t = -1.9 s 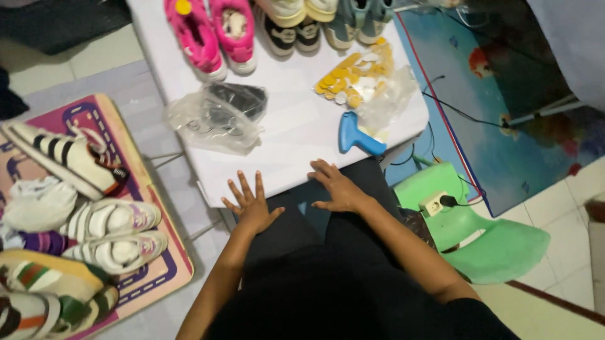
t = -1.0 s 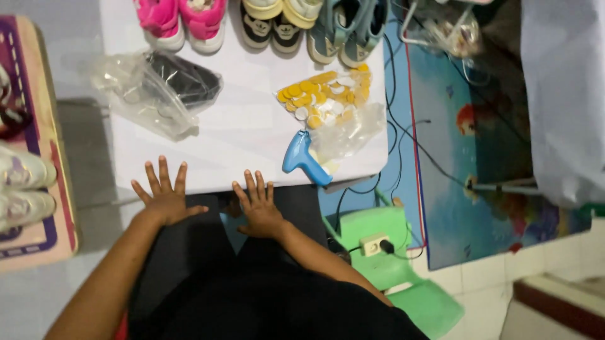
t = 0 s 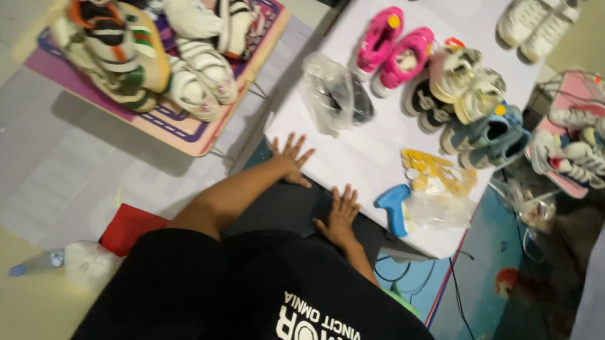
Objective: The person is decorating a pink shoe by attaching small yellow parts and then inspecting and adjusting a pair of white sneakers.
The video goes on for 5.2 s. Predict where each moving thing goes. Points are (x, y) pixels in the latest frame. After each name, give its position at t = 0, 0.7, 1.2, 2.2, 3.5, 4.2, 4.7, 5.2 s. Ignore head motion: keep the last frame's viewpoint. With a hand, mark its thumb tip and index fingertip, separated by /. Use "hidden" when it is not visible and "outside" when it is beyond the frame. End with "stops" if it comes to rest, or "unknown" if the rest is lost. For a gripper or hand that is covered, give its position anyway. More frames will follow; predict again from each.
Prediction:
white sneaker with black stripes and orange collar: (109, 34) (109, 34) (127, 57) (304, 151) (338, 186) (337, 184) (331, 184) (328, 179)
white sneaker with black stripes and orange collar: (236, 26) (236, 26) (236, 26) (236, 26) (237, 40) (240, 46) (250, 48) (284, 100)
left hand: (311, 185)/(311, 150) (308, 186)/(316, 158) (170, 66)/(130, 32) (312, 203)/(305, 184) (255, 90)/(258, 77) (263, 80)/(254, 75) (268, 92)/(264, 75) (263, 161)/(270, 146)
right hand: (315, 221)/(335, 187) (325, 224)/(337, 196) (301, 214)/(303, 184) (286, 204)/(296, 172) (351, 224)/(362, 202) (351, 225)/(361, 203) (335, 226)/(347, 207) (320, 225)/(334, 214)

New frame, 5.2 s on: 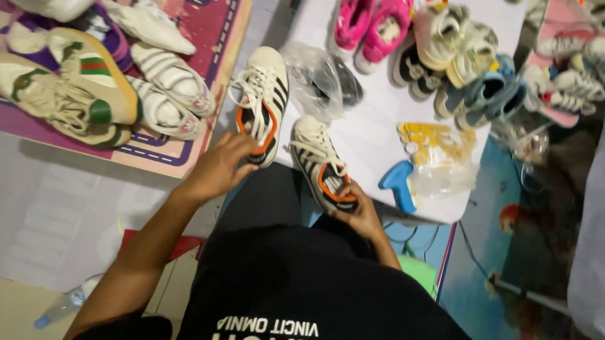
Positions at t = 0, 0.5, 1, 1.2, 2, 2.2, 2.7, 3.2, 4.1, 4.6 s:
white sneaker with black stripes and orange collar: (323, 164) (385, 170) (438, 177) (410, 173) (346, 171) (349, 172) (353, 138) (346, 135) (345, 148) (350, 144)
white sneaker with black stripes and orange collar: (262, 104) (327, 148) (383, 156) (380, 154) (389, 152) (389, 152) (389, 152) (393, 151) (391, 146) (392, 143)
clear plastic bag with black items: (321, 81) (321, 81) (321, 81) (321, 81) (317, 84) (304, 86) (305, 84) (321, 82) stops
left hand: (254, 169)/(258, 151) (289, 210)/(301, 196) (351, 201)/(359, 192) (355, 189)/(359, 175) (304, 102)/(298, 104) (287, 108)/(280, 105) (304, 108)/(301, 110) (329, 159)/(324, 131) (335, 178)/(329, 140) (337, 171)/(346, 157)
right hand: (327, 213)/(338, 199) (373, 223)/(395, 214) (411, 224)/(443, 222) (394, 226)/(424, 218) (347, 219)/(359, 205) (347, 218)/(359, 205) (326, 174)/(342, 167) (362, 184)/(371, 173) (376, 171)/(396, 148) (349, 162)/(350, 150)

